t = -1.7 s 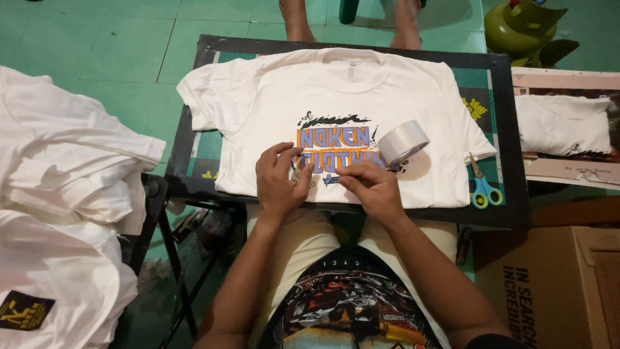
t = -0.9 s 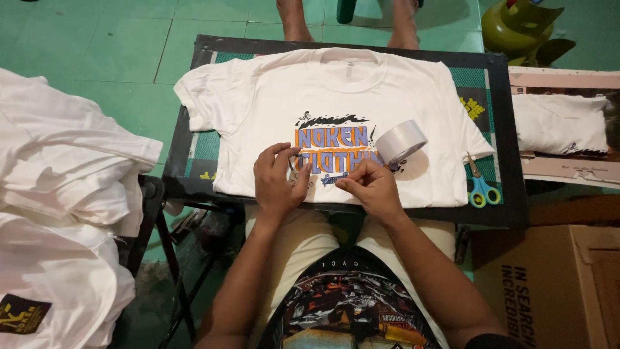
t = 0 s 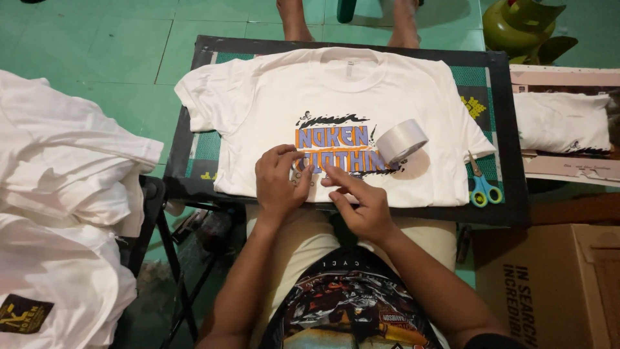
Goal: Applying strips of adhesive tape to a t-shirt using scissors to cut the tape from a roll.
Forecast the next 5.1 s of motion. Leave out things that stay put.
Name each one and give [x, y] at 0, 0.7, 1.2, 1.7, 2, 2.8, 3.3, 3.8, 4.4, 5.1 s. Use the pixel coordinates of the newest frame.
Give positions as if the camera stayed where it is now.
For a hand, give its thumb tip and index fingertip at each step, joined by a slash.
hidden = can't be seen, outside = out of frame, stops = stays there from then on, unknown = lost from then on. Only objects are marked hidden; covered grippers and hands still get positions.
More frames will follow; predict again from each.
roll of clear tape: [402, 141] [402, 141] [405, 141] [413, 141] [402, 149] [401, 152] [399, 151] [401, 154] stops
left hand: [311, 165]/[302, 156] [364, 179]/[360, 151] [369, 154]/[368, 152] [365, 152]/[364, 157] [352, 158]/[351, 163] [330, 164]/[329, 166] [329, 166]/[327, 155] [336, 168]/[338, 162] [337, 172]/[340, 164] [332, 171]/[334, 165]
right hand: [329, 194]/[328, 168] [424, 161]/[423, 114] [427, 140]/[408, 112] [428, 147]/[426, 116] [414, 158]/[415, 125] [413, 161]/[418, 133] [410, 162]/[417, 131] [412, 163]/[421, 122] [452, 176]/[465, 159] [487, 205]/[498, 202]

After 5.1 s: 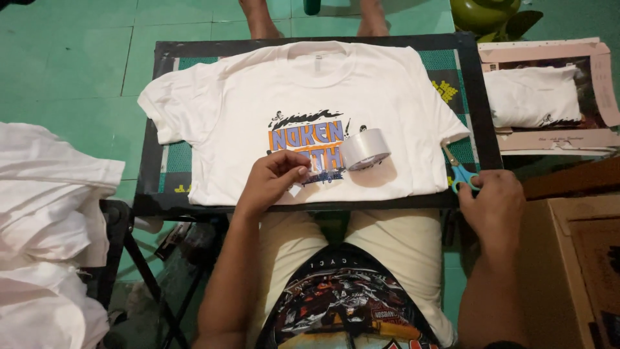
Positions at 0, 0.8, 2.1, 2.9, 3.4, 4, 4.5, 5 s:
blue-handled scissors: [459, 173] [360, 209] [388, 132] [402, 134] [408, 143] [347, 208] [351, 191] [352, 184]
right hand: [464, 186]/[474, 183] [372, 217]/[355, 232] [382, 151]/[393, 121] [385, 147]/[410, 121] [387, 157]/[416, 123] [352, 219]/[344, 230] [358, 194]/[348, 217] [361, 190]/[357, 212]

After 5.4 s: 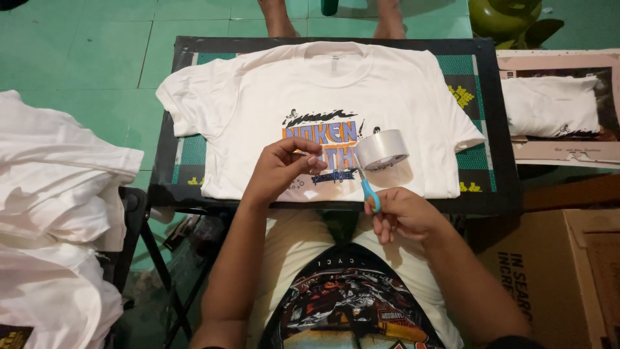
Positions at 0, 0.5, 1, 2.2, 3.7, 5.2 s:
blue-handled scissors: [366, 185] [370, 191] [369, 191] [358, 197] [458, 169] [458, 169]
strip of clear tape: [337, 157] [336, 157] [336, 161] [327, 162] [347, 179] [338, 191]
left hand: [316, 161]/[320, 150] [314, 161]/[319, 150] [316, 167]/[321, 154] [300, 166]/[304, 156] [333, 194]/[334, 182] [325, 176]/[332, 181]
right hand: [371, 201]/[370, 214] [384, 196]/[369, 226] [383, 195]/[366, 226] [364, 213]/[365, 224] [366, 176]/[342, 171] [348, 207]/[352, 213]

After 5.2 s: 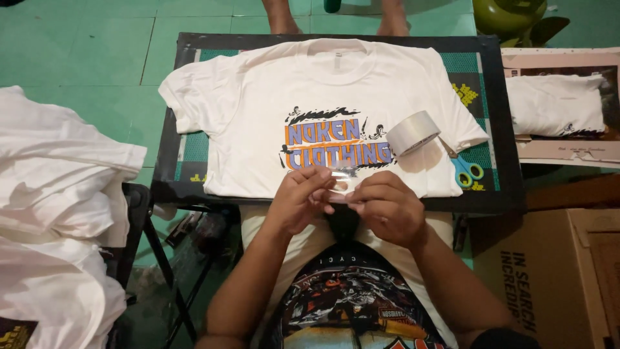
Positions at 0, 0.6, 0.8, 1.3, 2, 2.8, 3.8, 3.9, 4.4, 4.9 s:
strip of clear tape: [340, 188] [336, 197] [337, 197] [334, 196] [329, 162] [345, 191] [345, 177] [344, 175] [346, 176] [340, 170]
left hand: [327, 173]/[334, 178] [340, 174]/[342, 170] [342, 178]/[338, 169] [342, 187]/[336, 166] [331, 168]/[319, 150] [345, 196]/[341, 165] [347, 178]/[338, 169] [343, 173]/[334, 170] [345, 177]/[339, 170] [338, 172]/[334, 150]
right hand: [350, 205]/[354, 210] [345, 213]/[344, 209] [347, 214]/[347, 207] [335, 234]/[342, 207] [353, 240]/[345, 238] [351, 189]/[351, 187] [349, 187]/[346, 182] [348, 186]/[344, 179] [349, 184]/[348, 165] [348, 168]/[351, 165]

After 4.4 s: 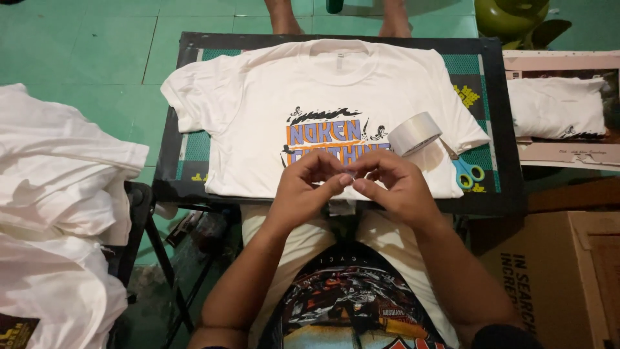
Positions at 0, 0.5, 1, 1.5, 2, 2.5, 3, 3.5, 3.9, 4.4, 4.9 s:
left hand: [348, 177]/[342, 170] [342, 172]/[338, 150] [342, 180]/[325, 154] [344, 175]/[342, 164] [334, 170]/[335, 163] [339, 174]/[340, 163] [342, 179]/[338, 158] [339, 177]/[336, 156] [344, 179]/[339, 155] stops
right hand: [352, 184]/[351, 165] [351, 169]/[354, 165] [353, 169]/[354, 167] [349, 178]/[349, 162] [358, 173]/[351, 176] [363, 173]/[357, 181] [367, 174]/[356, 181] [371, 170]/[356, 177] [367, 184]/[359, 150] [356, 181]/[351, 163] [368, 172]/[351, 152]

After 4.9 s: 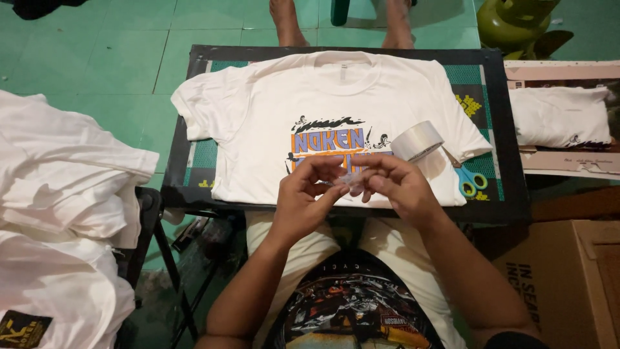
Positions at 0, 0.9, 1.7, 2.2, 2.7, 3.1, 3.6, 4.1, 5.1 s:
strip of clear tape: [351, 178] [347, 179] [345, 176] [346, 173] [343, 177] [341, 176] [340, 177] [342, 179] [335, 171]
left hand: [347, 187]/[340, 160] [331, 178]/[316, 154] [347, 185]/[334, 184] [337, 180]/[343, 183] [341, 181]/[333, 177] [340, 183]/[338, 170] [342, 187]/[341, 171] [330, 176]/[340, 169] [330, 173]/[323, 158]
right hand: [370, 179]/[354, 159] [359, 175]/[360, 168] [353, 178]/[354, 167] [355, 177]/[355, 167] [351, 183]/[348, 170] [350, 182]/[348, 171] [350, 182]/[350, 170] [351, 178]/[349, 176] [371, 187]/[389, 125]

